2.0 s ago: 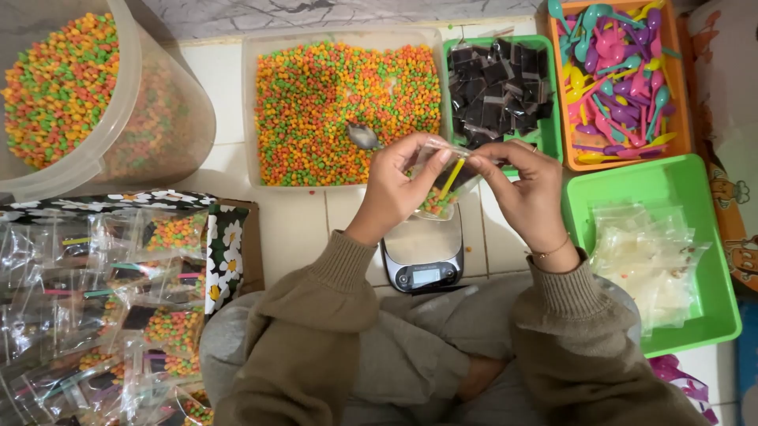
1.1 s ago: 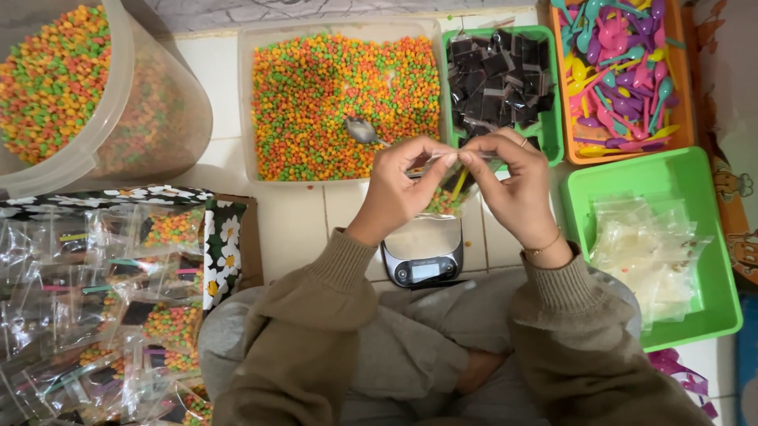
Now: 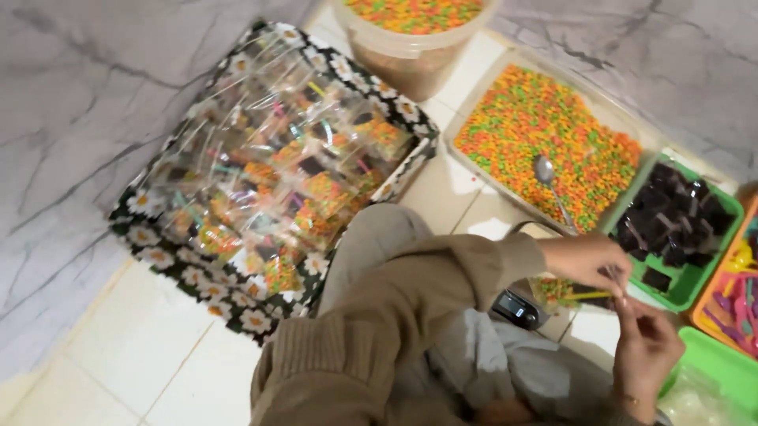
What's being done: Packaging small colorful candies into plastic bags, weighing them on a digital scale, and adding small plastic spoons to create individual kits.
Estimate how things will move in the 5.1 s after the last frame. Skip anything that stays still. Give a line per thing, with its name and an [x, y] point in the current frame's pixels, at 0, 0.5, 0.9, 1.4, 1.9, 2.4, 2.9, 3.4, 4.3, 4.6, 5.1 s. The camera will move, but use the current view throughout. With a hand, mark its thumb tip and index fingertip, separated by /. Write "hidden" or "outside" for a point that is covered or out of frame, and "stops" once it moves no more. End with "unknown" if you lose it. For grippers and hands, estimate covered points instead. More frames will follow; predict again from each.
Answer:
clear candy bag with yellow spoon: [573, 292] [560, 173] [271, 164] [295, 158] stops
small clear zip bag: hidden hidden hidden hidden hidden hidden hidden outside outside [701, 273] [658, 259]
left hand: [616, 295]/[614, 292] [542, 189]/[545, 175] [246, 149]/[246, 147] [269, 144]/[224, 135] [479, 151]/[478, 122] [471, 179]/[473, 164] [477, 177]/[474, 169] [481, 178]/[478, 170] [570, 228]/[584, 210] [610, 267]/[628, 251] [600, 243]/[602, 235]
right hand: [623, 303]/[625, 307] [638, 310]/[636, 305] [617, 310]/[613, 305] [607, 312]/[603, 306] [599, 304]/[598, 296] outside outside outside outside [734, 300]/[734, 307] [699, 290]/[699, 297]

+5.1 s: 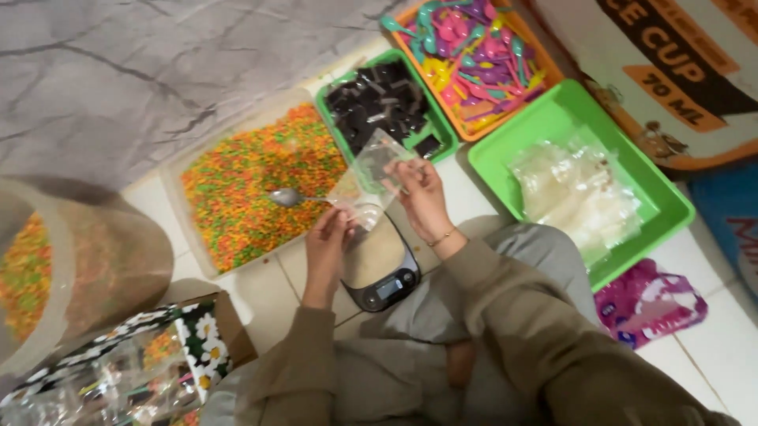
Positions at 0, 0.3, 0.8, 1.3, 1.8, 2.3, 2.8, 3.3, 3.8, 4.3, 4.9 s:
small clear zip bag: [370, 179] [372, 179] [372, 179] [360, 181] [344, 198] [338, 196] [347, 212] [372, 216] [394, 188] [393, 180] [389, 181]
left hand: [341, 216]/[338, 207] [346, 216]/[346, 206] [348, 215]/[348, 204] [351, 215]/[344, 207] [356, 222]/[352, 209] [351, 227]/[351, 219] [344, 225]/[340, 230] [389, 242]/[372, 186] [408, 208]/[387, 166] [413, 197]/[385, 157] [407, 192]/[381, 157]
right hand: [402, 165]/[410, 166] [404, 165]/[411, 166] [402, 167]/[410, 171] [379, 181]/[412, 141] [358, 214]/[354, 208] [367, 215]/[367, 207] [365, 224]/[366, 220] [388, 211]/[390, 205] [423, 159]/[415, 152] [467, 100]/[477, 91] [489, 94]/[494, 90]

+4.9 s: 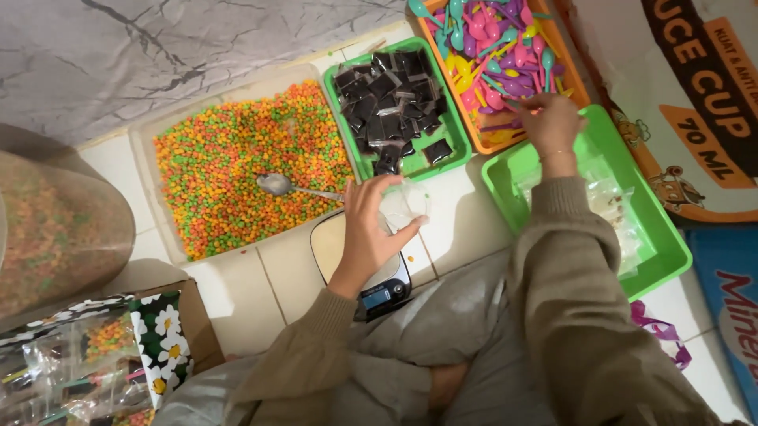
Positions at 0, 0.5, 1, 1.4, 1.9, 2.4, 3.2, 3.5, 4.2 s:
small clear zip bag: [405, 206] [400, 203] [402, 203] [400, 204] [395, 203] [385, 195] [128, 263] [137, 249] [139, 237]
small pink plastic spoon: hidden hidden hidden hidden [462, 116] [390, 202] [99, 256] [157, 250] hidden
metal spoon: [294, 188] [294, 188] [294, 188] [294, 188] [294, 188] [294, 188] [297, 198] [299, 191] [284, 213]
left hand: [423, 222]/[401, 178] [418, 217]/[396, 174] [419, 219]/[397, 175] [418, 218]/[395, 175] [414, 214]/[385, 176] [409, 209]/[371, 168] [184, 250]/[84, 257] [183, 241]/[85, 241] [182, 233]/[89, 233]
right hand: [519, 110]/[524, 105] [499, 109]/[503, 103] [479, 106]/[489, 102] [487, 112]/[491, 106] [456, 139]/[465, 95] [405, 175]/[407, 152] [331, 217]/[339, 211] [329, 208]/[340, 199] [289, 207]/[287, 212]

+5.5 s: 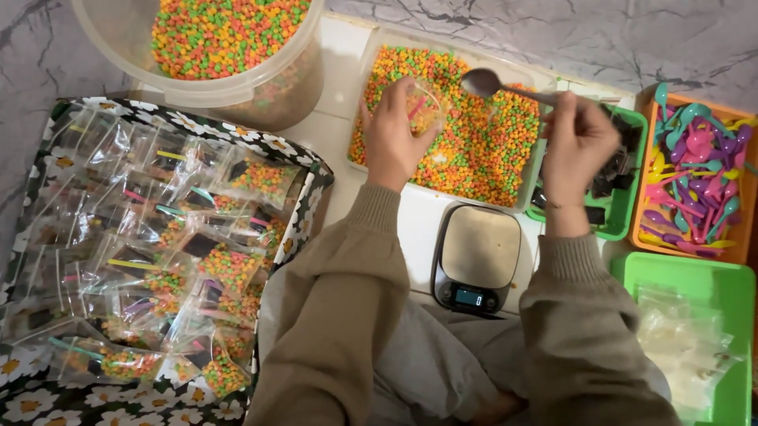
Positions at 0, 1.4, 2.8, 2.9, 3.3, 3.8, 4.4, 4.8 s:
small clear zip bag: [420, 109] [408, 103] [405, 89] [406, 90] [411, 96] [420, 104] [464, 126] [479, 123]
small pink plastic spoon: [416, 109] [405, 104] hidden hidden hidden [413, 104] [457, 129] [467, 131]
metal spoon: [509, 89] [473, 85] [499, 95] [503, 79] [465, 80] [484, 168] stops
left hand: [437, 127]/[414, 81] [417, 124]/[402, 80] [422, 98]/[399, 70] [423, 106]/[403, 67] [432, 118]/[410, 71] [438, 124]/[415, 78] [474, 162]/[463, 100] [462, 156]/[458, 107]
right hand: [566, 95]/[554, 103] [553, 71]/[534, 84] [578, 104]/[562, 104] [592, 82]/[573, 91] [517, 69]/[509, 74] [531, 179]/[528, 179] [475, 145]/[477, 137] [497, 135]/[498, 137]

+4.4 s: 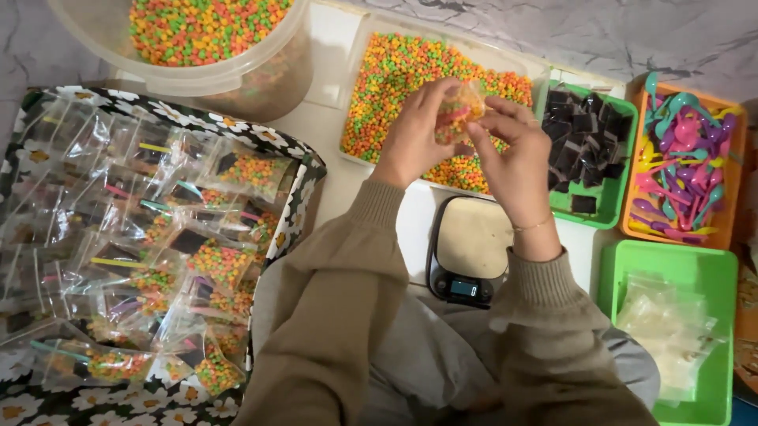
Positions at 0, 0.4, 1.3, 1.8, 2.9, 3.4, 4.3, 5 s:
small clear zip bag: [458, 112] [474, 109] [481, 107] [487, 118] [414, 69] [395, 70] [401, 82] [472, 126]
small pink plastic spoon: [451, 116] [461, 117] [475, 115] [492, 121] [401, 85] [385, 82] [393, 92] [456, 128]
metal spoon: [477, 155] [477, 155] [477, 155] [477, 155] [458, 146] [449, 147] [483, 71] [454, 176]
left hand: [468, 149]/[457, 85] [456, 143]/[453, 93] [489, 177]/[442, 100] [472, 134]/[444, 95] [421, 88]/[396, 50] [404, 94]/[375, 47] [410, 108]/[385, 57] [476, 148]/[476, 99]
right hand: [470, 132]/[472, 124] [493, 122]/[494, 123] [518, 112]/[521, 110] [509, 129]/[516, 131] [486, 162]/[493, 156] [472, 145]/[468, 155] [527, 83]/[523, 84] [488, 176]/[518, 131]

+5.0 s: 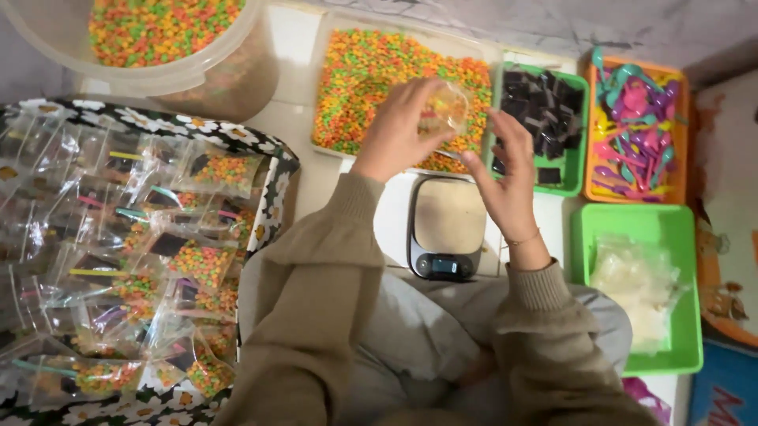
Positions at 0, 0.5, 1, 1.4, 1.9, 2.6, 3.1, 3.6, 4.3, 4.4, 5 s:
small clear zip bag: [443, 111] [464, 226] [444, 236] [444, 236] [448, 236] [489, 227] [499, 214] [497, 212] [492, 214] stops
small pink plastic spoon: [428, 115] [473, 223] [451, 233] [451, 233] [456, 233] hidden hidden hidden hidden hidden hidden
small dark sachet: [548, 176] [548, 176] [548, 176] [548, 176] [548, 176] [548, 176] [544, 191] [541, 194] [550, 181] [542, 187] [488, 214]
left hand: [450, 133]/[445, 84] [426, 163]/[399, 108] [297, 158]/[281, 145] [279, 149]/[271, 142] [376, 172]/[348, 149] [485, 249]/[493, 194] [500, 241]/[497, 187] [498, 238]/[495, 187] [496, 238]/[488, 184] [495, 237]/[484, 183] [482, 235]/[486, 195]
right hand: [462, 158]/[487, 113] [498, 233]/[499, 232] [498, 246]/[510, 234] [551, 244]/[549, 235] [478, 242]/[482, 234] [535, 220]/[567, 198] [535, 200]/[543, 184] [536, 201]/[543, 192] [561, 183]/[568, 179] [556, 188]/[567, 181] [499, 218]/[495, 213]

